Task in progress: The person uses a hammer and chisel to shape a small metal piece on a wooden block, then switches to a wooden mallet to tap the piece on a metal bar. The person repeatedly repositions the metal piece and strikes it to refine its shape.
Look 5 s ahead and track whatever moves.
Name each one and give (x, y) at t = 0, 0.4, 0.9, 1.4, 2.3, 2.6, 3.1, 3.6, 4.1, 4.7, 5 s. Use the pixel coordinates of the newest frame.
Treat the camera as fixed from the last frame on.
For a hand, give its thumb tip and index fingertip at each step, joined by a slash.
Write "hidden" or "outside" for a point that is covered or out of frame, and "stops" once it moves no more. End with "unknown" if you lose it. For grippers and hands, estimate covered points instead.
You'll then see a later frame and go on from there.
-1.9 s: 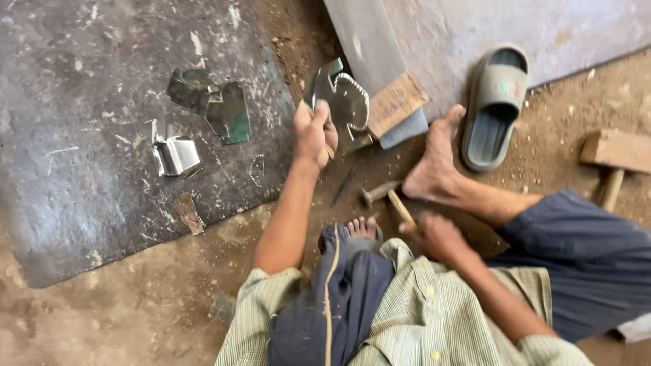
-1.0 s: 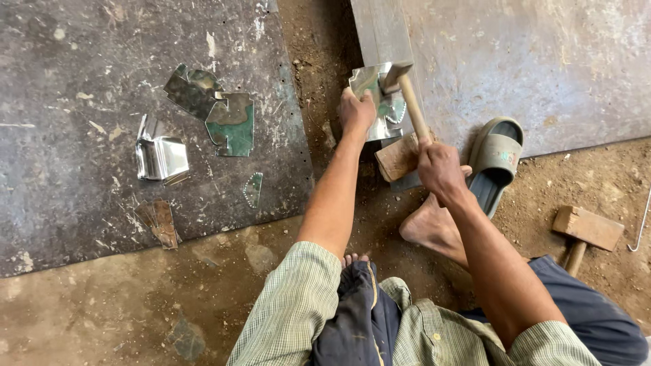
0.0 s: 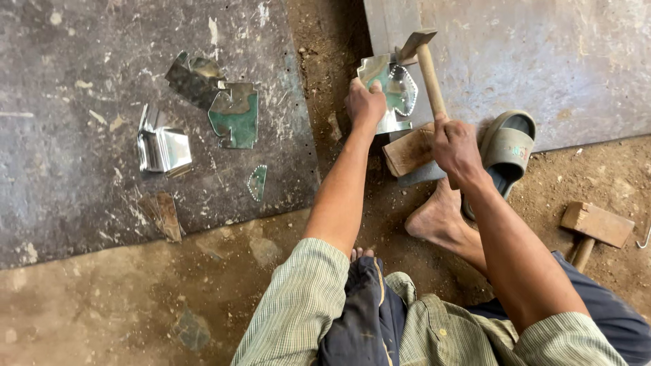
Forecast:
wooden-handled steel hammer: (429, 76) (445, 96) (449, 117) (437, 131) (452, 144) (400, 241) (379, 238) stops
sheet metal cutout with dotted edge: (388, 94) (388, 93) (386, 92) (386, 87) (388, 87) (373, 80) (183, 164) (221, 183) (221, 171) (221, 174) (179, 176)
left hand: (378, 79)/(362, 79) (376, 79)/(363, 79) (373, 79)/(362, 81) (372, 79)/(359, 79) (371, 74)/(360, 72) (361, 62)/(354, 62) (187, 165)/(176, 152) (230, 186)/(234, 167) (251, 175)/(227, 157) (247, 172)/(224, 155) (175, 168)/(171, 162)
right hand: (439, 117)/(439, 146) (451, 136)/(453, 164) (452, 158)/(451, 186) (442, 169)/(447, 191) (450, 193)/(450, 217) (421, 276)/(433, 291) (394, 266)/(408, 279) stops

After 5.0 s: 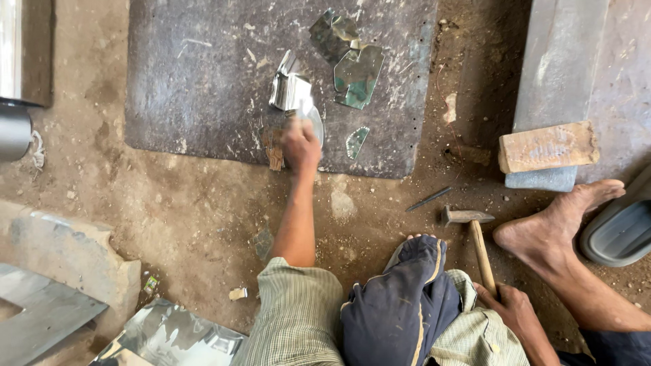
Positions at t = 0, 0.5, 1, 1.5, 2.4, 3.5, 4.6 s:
wooden-handled steel hammer: (480, 247) (479, 246) (492, 262) stops
sheet metal cutout with dotted edge: (311, 124) (337, 141) (350, 147) stops
shiny sheet metal cutout: (358, 76) (358, 76) (362, 75) (396, 72) (511, 209) (507, 201) (549, 152)
shiny sheet metal cutout: (335, 36) (335, 36) (335, 36) (335, 36) (380, 59) (502, 194) (547, 150)
left hand: (304, 121)/(302, 115) (328, 147)/(323, 151) (358, 94)/(338, 83) (379, 73)/(378, 61) (399, 99)/(391, 77) (463, 167)/(458, 175) (520, 152)/(508, 128)
right hand: (476, 289)/(489, 303) (480, 287)/(494, 304) (506, 282)/(516, 282) (494, 231)/(508, 207) (548, 224)/(543, 225) (547, 232)/(531, 231) (556, 166)/(565, 174)

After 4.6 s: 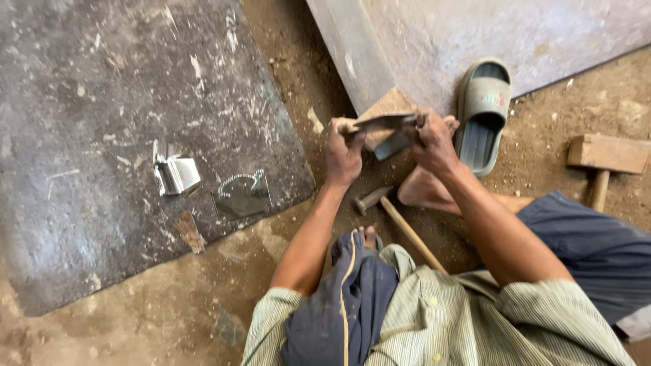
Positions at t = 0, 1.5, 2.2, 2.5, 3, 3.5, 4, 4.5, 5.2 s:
wooden-handled steel hammer: (400, 222) (400, 222) (400, 222) (400, 222) (406, 210) (491, 172) (633, 107) (612, 114) (583, 135)
shiny sheet metal cutout: (384, 123) (380, 110) (383, 111) (382, 108) (383, 106) (383, 99) (377, 101) stops
shiny sheet metal cutout: (384, 122) (381, 108) (383, 109) (383, 105) (384, 103) (383, 96) (377, 99) stops
left hand: (366, 133)/(352, 119) (379, 102)/(379, 89) (380, 110)/(369, 84) (383, 106)/(372, 75) (381, 100)/(376, 74) (384, 93)/(377, 65) (379, 93)/(370, 66) (379, 91)/(370, 64) (378, 97)/(367, 69)
right hand: (406, 128)/(414, 131) (401, 150)/(400, 128) (402, 175)/(407, 176) (398, 182)/(408, 187) (423, 249)/(434, 249) (640, 214)/(636, 217) (588, 172)/(580, 182) (576, 189)/(570, 196) (558, 203)/(561, 207)

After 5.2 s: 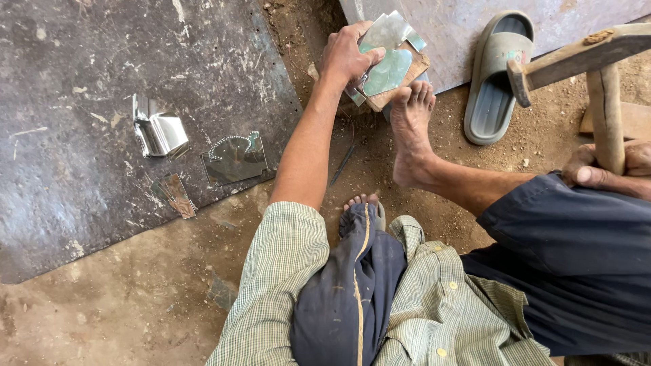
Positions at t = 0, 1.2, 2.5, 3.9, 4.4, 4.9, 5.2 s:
wooden-handled steel hammer: (604, 100) (629, 137) (456, 69) (491, 62) (478, 60) (464, 16) (488, 62)
shiny sheet metal cutout: (386, 57) (383, 42) stops
shiny sheet metal cutout: (386, 54) (383, 36) stops
thin dark steel chisel: (344, 162) (331, 156) (382, 71) (371, 30) (391, 25) (396, 42) (382, 27)
left hand: (383, 54)/(372, 22) (336, 151)/(330, 152) (378, 81)/(384, 61) (383, 43)/(385, 40) (398, 42)/(396, 35) (396, 43)/(396, 36) (389, 39)/(392, 38)
right hand: (566, 172)/(567, 177) (530, 183)/(542, 177) (477, 134)/(488, 155) (506, 126)/(503, 164) (495, 118)/(492, 155) (503, 73)/(514, 121) (504, 125)/(499, 161)

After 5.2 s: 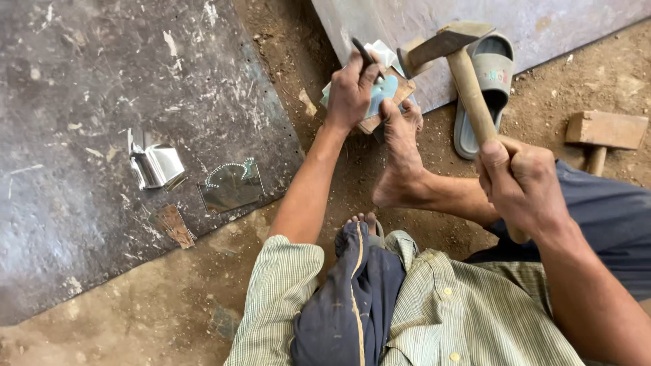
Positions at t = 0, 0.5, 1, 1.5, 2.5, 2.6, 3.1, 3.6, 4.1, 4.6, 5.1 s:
wooden-handled steel hammer: (468, 86) (479, 81) (481, 79) (434, 125) (438, 104) (432, 106) (501, 79) (474, 115) (480, 125) (453, 79) (445, 75)
thin dark steel chisel: (366, 56) (391, 79) (355, 54) (360, 99) (342, 87) (344, 89) (346, 90) (316, 71) (384, 75) (394, 80) (389, 80)
left hand: (374, 63)/(377, 62) (392, 87)/(395, 68) (372, 71)/(375, 69) (365, 106)/(365, 91) (347, 91)/(348, 89) (349, 91)/(349, 88) (354, 96)/(349, 81) (332, 75)/(336, 72) (389, 82)/(391, 75) (383, 89)/(395, 71) (391, 81)/(397, 65)
right hand: (490, 142)/(488, 176) (501, 147)/(505, 179) (501, 145)/(500, 182) (458, 171)/(465, 194) (461, 158)/(469, 187) (456, 155)/(466, 182) (473, 142)/(486, 175) (490, 163)/(483, 198) (493, 172)/(488, 205) (484, 138)/(500, 169) (474, 115)/(492, 156)

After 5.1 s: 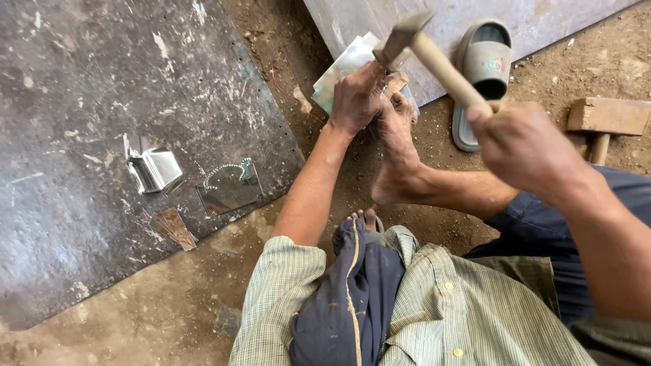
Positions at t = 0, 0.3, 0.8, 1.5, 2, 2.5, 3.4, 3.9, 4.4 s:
wooden-handled steel hammer: (439, 66) (536, 57) (513, 53) (452, 50) (465, 52) (459, 26) (449, 27) (440, 42) (481, 127)
thin dark steel chisel: (384, 71) (387, 61) (383, 59) (364, 44) (378, 49) (373, 44) (368, 43) (366, 44) (326, 76)
left hand: (387, 72)/(392, 56) (387, 70)/(391, 57) (385, 67)/(386, 56) (370, 47)/(373, 43) (380, 56)/(380, 47) (377, 54)/(377, 45) (373, 50)/(375, 45) (367, 49)/(369, 37) (329, 78)/(333, 76)
right hand: (470, 106)/(489, 148) (508, 120)/(525, 166) (488, 114)/(506, 156) (480, 96)/(492, 134) (490, 115)/(496, 159) (484, 87)/(513, 135) (473, 75)/(496, 122) (467, 91)/(484, 134) (496, 172)/(486, 204)

